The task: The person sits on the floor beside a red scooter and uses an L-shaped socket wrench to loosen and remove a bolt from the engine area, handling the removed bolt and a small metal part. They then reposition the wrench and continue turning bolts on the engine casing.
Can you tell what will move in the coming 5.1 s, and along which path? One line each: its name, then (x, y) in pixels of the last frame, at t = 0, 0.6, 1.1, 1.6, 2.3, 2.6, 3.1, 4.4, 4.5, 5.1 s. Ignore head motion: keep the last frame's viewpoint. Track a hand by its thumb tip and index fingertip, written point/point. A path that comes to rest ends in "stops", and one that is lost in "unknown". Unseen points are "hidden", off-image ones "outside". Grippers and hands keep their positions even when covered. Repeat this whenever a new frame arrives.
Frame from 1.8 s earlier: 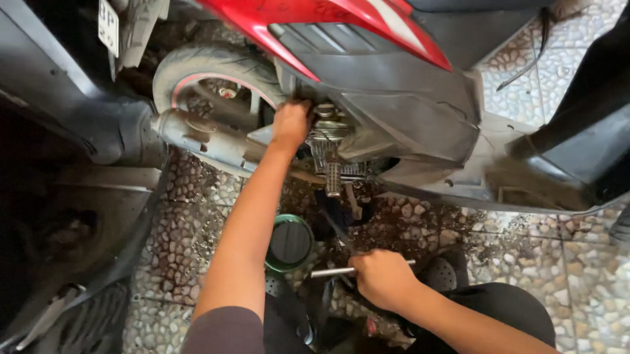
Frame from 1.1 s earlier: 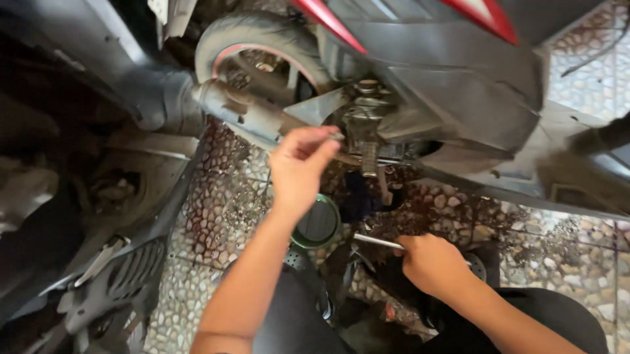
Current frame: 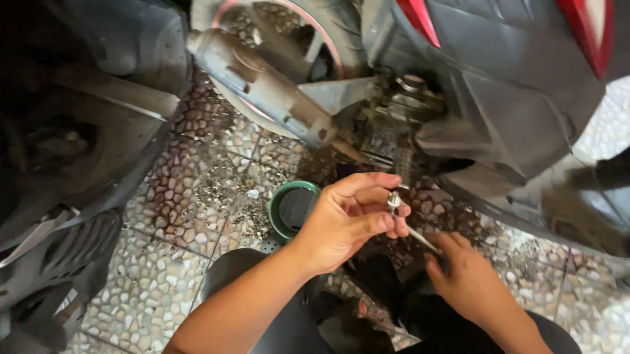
metal T-handle socket wrench: (429, 246) (432, 263) hidden hidden hidden (415, 257) (417, 252) (452, 248) stops
small metal bolt: (394, 202) (427, 233) (434, 244) (434, 239) (431, 234) (405, 211) (408, 223) (432, 255) (432, 256) (433, 247)
left hand: (385, 217)/(397, 181) (421, 249)/(424, 225) (432, 263)/(428, 237) (433, 258)/(428, 237) (426, 248)/(419, 232) (398, 214)/(401, 202) (397, 219)/(403, 206) (422, 258)/(424, 242) (423, 257)/(426, 241) (426, 254)/(429, 238)
right hand: (429, 260)/(431, 236) (431, 264)/(441, 231) (434, 248)/(447, 238) (436, 253)/(441, 245) (433, 244)/(441, 239) (428, 247)/(435, 240) (428, 246)/(431, 240) (462, 258)/(445, 240) (451, 259)/(439, 243) (437, 257)/(431, 250)

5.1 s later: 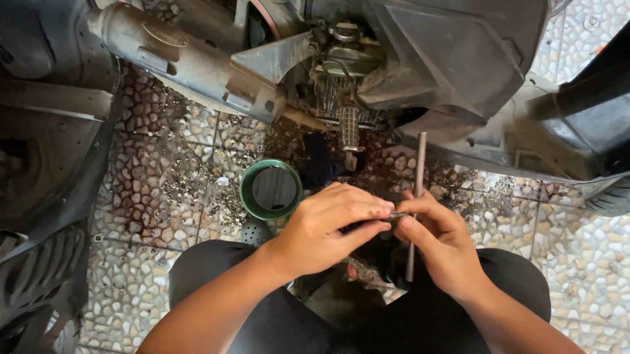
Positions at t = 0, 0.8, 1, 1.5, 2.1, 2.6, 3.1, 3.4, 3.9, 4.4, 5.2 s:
metal T-handle socket wrench: (417, 206) (425, 204) (428, 203) (396, 215) (409, 215) (462, 187) (455, 202) (439, 194) (422, 191) (423, 196) (410, 204)
small metal bolt: (395, 216) (391, 216) (391, 217) (387, 225) (341, 205) hidden hidden hidden hidden hidden hidden
left hand: (383, 228)/(382, 213) (380, 228)/(381, 210) (381, 226)/(380, 209) (387, 233)/(385, 214) (364, 200)/(364, 191) (327, 169)/(327, 159) (312, 199)/(310, 198) (322, 199)/(319, 196) (327, 203)/(327, 195) (306, 195)/(305, 191) (127, 63)/(138, 53)
right hand: (404, 223)/(398, 216) (397, 225)/(396, 213) (396, 227)/(394, 213) (389, 228)/(378, 217) (397, 214)/(387, 202) (459, 185)/(453, 177) (464, 192)/(458, 191) (450, 190)/(447, 188) (428, 196)/(426, 192) (426, 202)/(426, 195) (398, 213)/(400, 201)

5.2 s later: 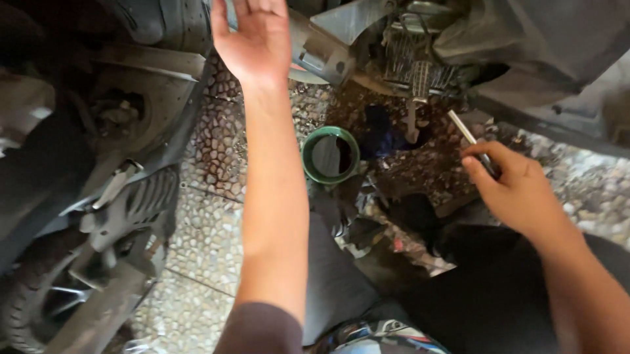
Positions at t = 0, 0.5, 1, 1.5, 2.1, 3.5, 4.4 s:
metal T-handle socket wrench: (480, 153) (473, 148) (473, 146) (475, 150) (474, 145) (459, 164) (460, 163)
left hand: (219, 0)/outside (219, 38)/(221, 17) (236, 83)/(241, 66) (226, 51)/(242, 36) (363, 54)/(352, 40) (364, 46)/(364, 26) (374, 70)/(380, 18)
right hand: (466, 162)/(469, 151) (459, 157)/(461, 148) (458, 156)/(461, 148) (461, 159)/(463, 151) (465, 160)/(462, 148) (447, 174)/(458, 154) (451, 177)/(458, 155)

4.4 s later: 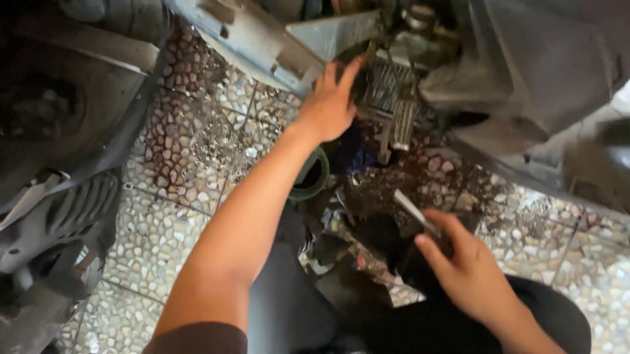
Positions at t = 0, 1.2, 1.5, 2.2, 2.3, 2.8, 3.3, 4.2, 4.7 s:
metal T-handle socket wrench: (429, 226) (372, 179) (373, 167) (356, 152) (354, 151) (326, 147) (350, 124) (333, 156) (374, 165)
left hand: (349, 107)/(361, 57) (378, 101)/(394, 88) (383, 93)/(398, 84) (378, 79)/(386, 77) (370, 82)/(378, 75) (344, 204)/(364, 210) (342, 150)/(316, 192) (250, 131)/(259, 162) (296, 162)/(304, 182)
right hand: (420, 241)/(428, 215) (350, 234)/(341, 219) (346, 226)/(344, 214) (337, 213)/(329, 208) (334, 211)/(327, 208) (307, 199)/(331, 176) (338, 200)/(330, 198) (320, 200)/(334, 210) (350, 226)/(387, 228)

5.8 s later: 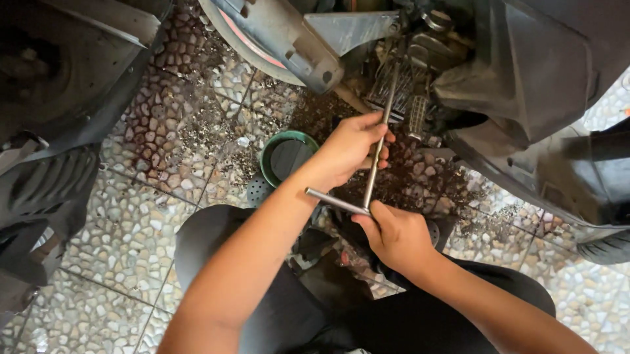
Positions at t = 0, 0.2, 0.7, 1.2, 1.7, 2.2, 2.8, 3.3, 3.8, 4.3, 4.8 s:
metal T-handle socket wrench: (376, 163) (374, 160) (365, 150) (358, 143) (362, 144) (365, 142) (367, 146) (364, 152) (354, 142) (374, 146) (366, 142)
left hand: (385, 126)/(396, 119) (386, 116)/(393, 110) (378, 124)/(395, 154) (330, 105)/(322, 131) (320, 103)/(317, 135) (314, 106)/(315, 134) (331, 164)/(313, 170) (326, 170)/(315, 175) (309, 147)/(301, 157) (341, 166)/(328, 172) (329, 155)/(325, 183)
right hand: (356, 219)/(378, 223) (359, 205)/(363, 212) (344, 200)/(338, 199) (339, 198)/(349, 199) (345, 195)/(367, 195) (345, 196)/(369, 200) (337, 196)/(369, 228) (336, 198)/(369, 221) (333, 196)/(351, 193) (478, 197)/(439, 203) (427, 149)/(413, 189)

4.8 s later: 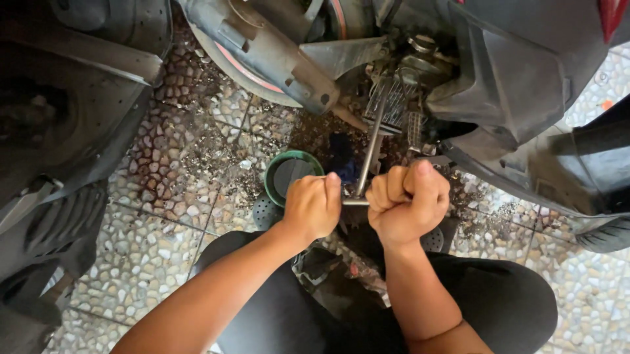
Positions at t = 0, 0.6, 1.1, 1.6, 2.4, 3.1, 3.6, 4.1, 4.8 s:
metal T-handle socket wrench: (368, 159) (365, 156) (365, 160) (367, 157) (371, 141) (368, 142) (372, 166) (391, 165) (381, 153)
left hand: (334, 173)/(332, 199) (336, 172)/(332, 203) (335, 174)/(336, 202) (334, 177)/(339, 197) (359, 186)/(363, 202) (380, 116)/(380, 130) (384, 112)/(387, 125) (400, 110)/(399, 127) (402, 185)/(386, 228)
right hand: (428, 163)/(418, 200) (411, 151)/(410, 188) (405, 151)/(406, 187) (407, 154)/(406, 188) (346, 163)/(355, 185) (321, 183)/(339, 163) (381, 204)/(347, 223) (389, 180)/(382, 227) (366, 219)/(352, 229)

